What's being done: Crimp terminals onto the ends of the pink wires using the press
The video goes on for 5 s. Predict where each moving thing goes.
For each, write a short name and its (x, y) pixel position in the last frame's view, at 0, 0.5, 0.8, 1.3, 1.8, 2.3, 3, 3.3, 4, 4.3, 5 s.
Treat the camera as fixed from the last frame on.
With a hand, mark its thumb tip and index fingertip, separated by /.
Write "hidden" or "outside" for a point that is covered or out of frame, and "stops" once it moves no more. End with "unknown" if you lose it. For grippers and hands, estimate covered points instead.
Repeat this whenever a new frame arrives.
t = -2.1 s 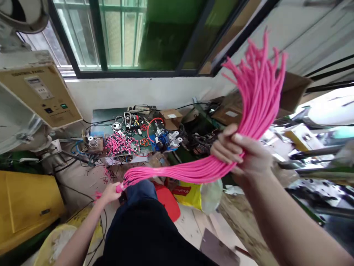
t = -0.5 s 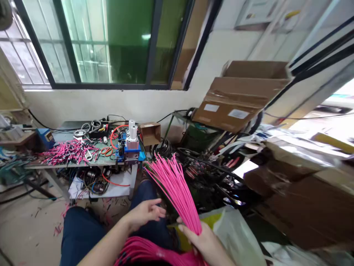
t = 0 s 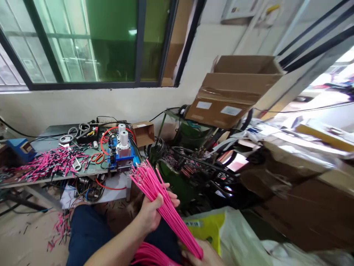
bundle of pink wires: (185, 238) (175, 258) (160, 250) (155, 243) (157, 248) (155, 234) (162, 242) (154, 228) (135, 222) (136, 221) (158, 214)
single pink wire: hidden hidden (121, 208) (123, 198) (123, 195) (130, 190) (151, 208) (153, 202) (128, 199) (128, 194) (122, 198)
left hand: (160, 194)/(167, 187) (130, 211)/(132, 209) (130, 213)/(132, 217) (125, 204)/(124, 205) (126, 200)/(123, 200) (132, 197)/(127, 194) (95, 231)/(91, 234) (78, 263)/(74, 265) (93, 231)/(92, 227) (90, 229)/(88, 232) (121, 186)/(123, 185)

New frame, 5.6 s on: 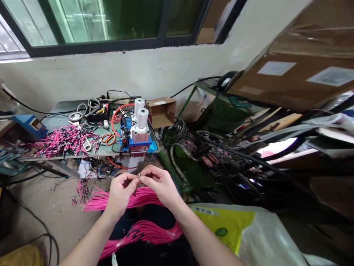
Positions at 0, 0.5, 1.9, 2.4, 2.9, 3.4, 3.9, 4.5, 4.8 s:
single pink wire: (138, 185) (139, 183) (144, 178) (140, 181) (141, 175) (141, 171) (142, 165) stops
left hand: (141, 178)/(139, 182) (140, 181)/(140, 183) (147, 176)/(140, 174) (144, 176)/(139, 176) (141, 176)/(140, 175) (144, 175)/(143, 180) (146, 172)/(145, 172) (145, 168)/(145, 168) (146, 168)/(146, 168)
right hand: (140, 178)/(141, 178) (141, 181)/(141, 181) (144, 171)/(145, 174) (143, 174)/(142, 176) (144, 167)/(147, 171) (141, 163)/(140, 168) (142, 156)/(141, 161) (141, 153)/(140, 158) (141, 153)/(140, 159)

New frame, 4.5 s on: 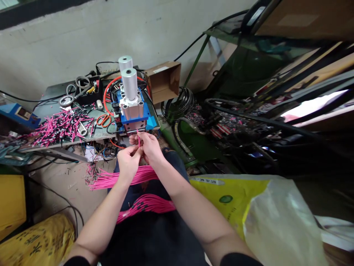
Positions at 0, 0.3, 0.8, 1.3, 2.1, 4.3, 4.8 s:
single pink wire: (139, 143) (139, 144) (141, 154) (133, 169) (132, 164) (148, 163) (152, 167)
left hand: (143, 148)/(144, 148) (143, 148)/(144, 148) (145, 160)/(146, 161) (132, 158)/(131, 156) (129, 162)/(129, 160) unknown
right hand: (136, 132)/(137, 138) (137, 132)/(136, 138) (137, 144)/(137, 151) (132, 162)/(133, 170) (130, 164)/(131, 170) (149, 148)/(147, 155) (152, 158)/(154, 162)

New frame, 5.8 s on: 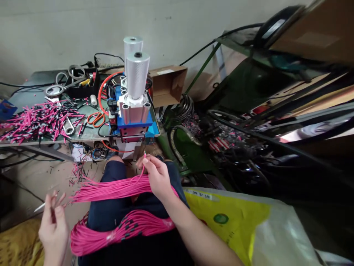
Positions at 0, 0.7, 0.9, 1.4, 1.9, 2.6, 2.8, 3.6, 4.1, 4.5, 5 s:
single pink wire: (142, 171) (139, 166) (137, 165) (137, 162) (138, 162) (136, 166) (135, 164) (144, 160) (142, 159) stops
white cigarette: (42, 206) (42, 210) (44, 209) (48, 206) (48, 205) (48, 207) (47, 208) (68, 189) (70, 190) (66, 193) (66, 192)
left hand: (62, 204)/(47, 193) (59, 208)/(48, 198) (60, 207)/(51, 197) (62, 204)/(54, 195) (61, 205)/(54, 196) (62, 205)/(54, 196) (62, 205)/(53, 197) (85, 190)/(72, 182) (88, 191)/(75, 182) (84, 194)/(72, 185) (83, 194)/(71, 184)
right hand: (144, 159)/(140, 168) (139, 145)/(138, 153) (138, 144)/(138, 153) (136, 139)/(136, 145) (138, 139)/(137, 145) (136, 144)/(135, 152) (137, 145)/(134, 154) (142, 145)/(140, 154) (142, 144)/(139, 153) (142, 140)/(137, 147) (141, 136)/(135, 142)

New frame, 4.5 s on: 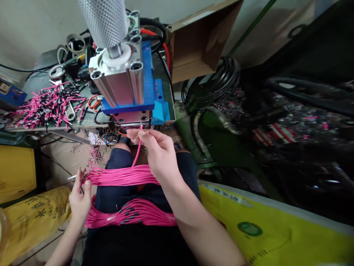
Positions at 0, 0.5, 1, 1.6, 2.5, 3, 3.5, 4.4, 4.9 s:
single pink wire: (137, 154) (138, 155) (137, 155) (126, 165) (86, 177) (69, 167) (58, 165) (65, 188) (69, 201)
right hand: (139, 130)/(133, 139) (139, 125)/(131, 133) (138, 124)/(131, 133) (128, 145)/(124, 154) (83, 176)/(86, 182) (67, 169)/(72, 177) (58, 167)/(59, 175) (60, 88)/(67, 85) (35, 84)/(45, 83)

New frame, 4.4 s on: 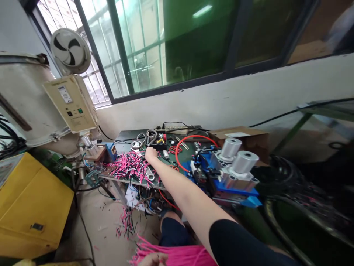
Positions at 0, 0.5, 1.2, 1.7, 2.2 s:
single pink wire: (169, 251) outside outside (202, 256) (202, 252)
white cigarette: hidden hidden (215, 113) (242, 139) (241, 136)
right hand: (143, 153)/(146, 151) (143, 152)/(147, 152) (230, 120)/(217, 109) (257, 140)/(237, 144) (257, 138)/(239, 146)

